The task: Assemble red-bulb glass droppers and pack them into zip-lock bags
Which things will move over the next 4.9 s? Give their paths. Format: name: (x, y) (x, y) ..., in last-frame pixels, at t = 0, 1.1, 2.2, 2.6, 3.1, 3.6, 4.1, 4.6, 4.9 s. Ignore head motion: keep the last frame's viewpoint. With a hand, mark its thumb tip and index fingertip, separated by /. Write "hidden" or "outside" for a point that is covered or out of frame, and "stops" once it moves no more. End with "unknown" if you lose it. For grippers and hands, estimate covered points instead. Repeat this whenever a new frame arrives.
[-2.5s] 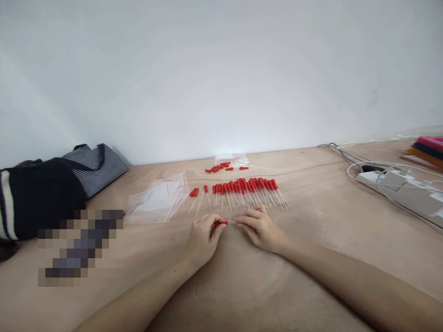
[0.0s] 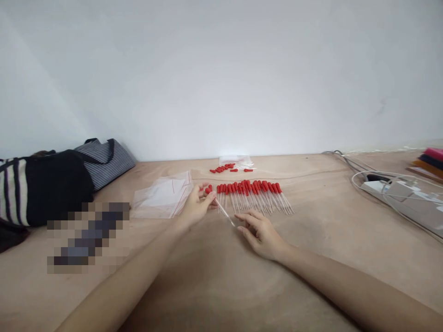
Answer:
red rubber bulb: (210, 194) (219, 189) stops
glass dropper tube: (225, 213) (219, 202) stops
red rubber bulb: hidden hidden (196, 185) (201, 190) (226, 208) (232, 223) (227, 227) (231, 232) (232, 231)
glass dropper tube: hidden (203, 209) (249, 225) (249, 227) (251, 205) (243, 220) (240, 226) (241, 231) (241, 230)
left hand: (219, 194)/(214, 187) (206, 202)/(200, 204) (202, 189)/(200, 189) (204, 190)/(200, 192) (224, 209)/(223, 211) (233, 227)/(237, 225) (232, 228)/(234, 229) (236, 234)/(236, 236) (238, 232)/(237, 234)
right hand: (242, 229)/(233, 218) (244, 228)/(235, 220) (249, 208)/(246, 218) (247, 210)/(245, 220) (256, 205)/(247, 208) (250, 222)/(239, 219) (246, 228)/(242, 230) (245, 231)/(241, 234) (243, 230)/(239, 234)

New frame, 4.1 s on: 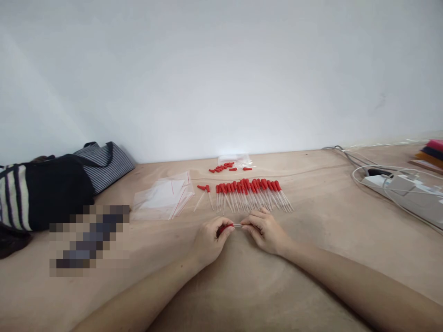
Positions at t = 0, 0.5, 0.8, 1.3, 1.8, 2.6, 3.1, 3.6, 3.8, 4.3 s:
red rubber bulb: (226, 227) (230, 232) (231, 231) (232, 227) (230, 229) (206, 188) (212, 187) stops
glass dropper tube: (239, 225) (240, 231) (241, 230) (240, 227) (241, 229) (213, 209) (215, 202) stops
left hand: (231, 227)/(233, 228) (235, 233)/(236, 236) (237, 231)/(237, 233) (234, 228)/(236, 228) (236, 228)/(237, 231) (219, 192)/(214, 194) (215, 191)/(211, 192) (208, 192)/(211, 192) (200, 188)/(201, 185) (204, 191)/(203, 188)
right hand: (245, 227)/(241, 229) (244, 230)/(240, 233) (242, 229)/(238, 233) (248, 226)/(240, 227) (246, 227)/(239, 228) (243, 229)/(233, 219) (244, 228)/(235, 219) (244, 229)/(234, 221) stops

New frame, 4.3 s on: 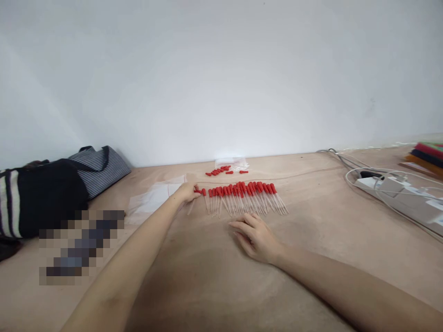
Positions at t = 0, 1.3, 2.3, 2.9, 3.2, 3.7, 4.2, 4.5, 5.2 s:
red rubber bulb: (197, 191) (203, 216) (219, 232) (222, 227) (222, 229) (222, 234) (222, 235) (220, 227) (215, 219)
glass dropper tube: (191, 207) (203, 237) (251, 216) (235, 227) (234, 228) (235, 233) (235, 235) (234, 229) (229, 225)
left hand: (201, 195)/(200, 192) (201, 215)/(206, 211) (221, 235)/(226, 229) (227, 231)/(229, 229) (227, 232)/(228, 229) (229, 237)/(227, 223) (229, 238)/(230, 226) (229, 231)/(225, 217) (227, 220)/(223, 225)
right hand: (239, 234)/(229, 227) (202, 237)/(213, 233) (259, 219)/(245, 213) (243, 230)/(235, 228) (244, 232)/(234, 231) (243, 234)/(236, 237) (240, 235)/(234, 239) (239, 231)/(230, 232) (237, 229)/(224, 222)

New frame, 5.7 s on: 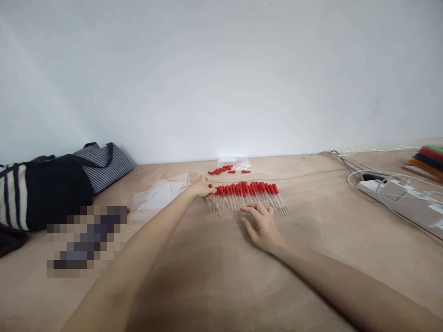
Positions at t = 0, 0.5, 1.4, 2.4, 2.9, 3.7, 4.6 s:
clear zip-lock bag: (160, 196) (160, 196) (160, 196) (161, 197) (162, 197) (219, 232) (219, 234)
left hand: (219, 192)/(210, 182) (226, 206)/(224, 191) (235, 210)/(234, 194) (182, 204)/(178, 201) (172, 198)/(173, 195) (237, 252)/(234, 219) (239, 251)/(237, 224)
right hand: (247, 221)/(240, 211) (246, 220)/(243, 207) (239, 210)/(236, 193) (250, 245)/(238, 225) (250, 244)/(238, 225) (249, 240)/(245, 230) (242, 231)/(239, 221)

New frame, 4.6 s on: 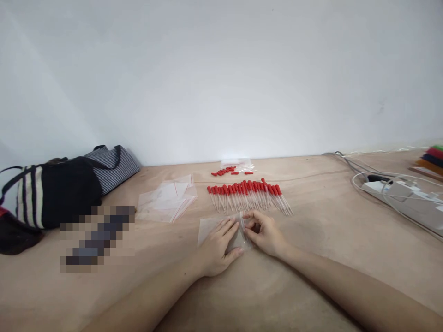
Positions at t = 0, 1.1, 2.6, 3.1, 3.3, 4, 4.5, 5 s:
clear zip-lock bag: (224, 232) (225, 238) (224, 239) (225, 238) (225, 238) (226, 236) (236, 237) (233, 237)
red-bulb glass dropper: (284, 199) (280, 196) (266, 212) (266, 212) (262, 214) (238, 241) (239, 246) (237, 240)
left hand: (243, 251)/(240, 224) (241, 260)/(241, 219) (239, 256)/(235, 220) unknown
right hand: (246, 231)/(243, 221) (267, 185)/(273, 181) (269, 206)/(270, 199) (268, 206)/(271, 201) (265, 208)/(265, 204) (251, 242)/(252, 238) (251, 241)/(253, 236) (257, 224)/(259, 220)

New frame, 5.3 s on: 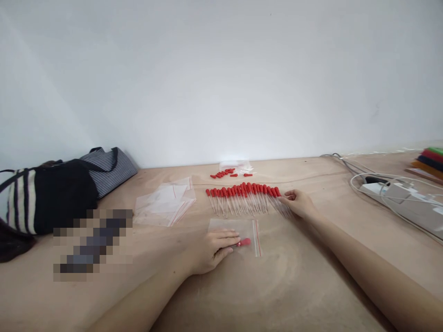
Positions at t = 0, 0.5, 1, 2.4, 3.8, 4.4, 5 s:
red-bulb glass dropper: (283, 201) (285, 203) (281, 203) (245, 235) (237, 237) stops
red-bulb glass dropper: hidden hidden hidden (282, 202) hidden (272, 215) (268, 214)
left hand: (233, 249)/(244, 241) (234, 248)/(244, 239) (234, 249)/(244, 238) (232, 249)/(239, 227) (233, 248)/(242, 232) (233, 249)/(242, 232) (232, 248)/(239, 230)
right hand: (280, 198)/(285, 196) (280, 201)/(280, 202) (277, 204)/(283, 186) (253, 230)/(256, 221) unknown

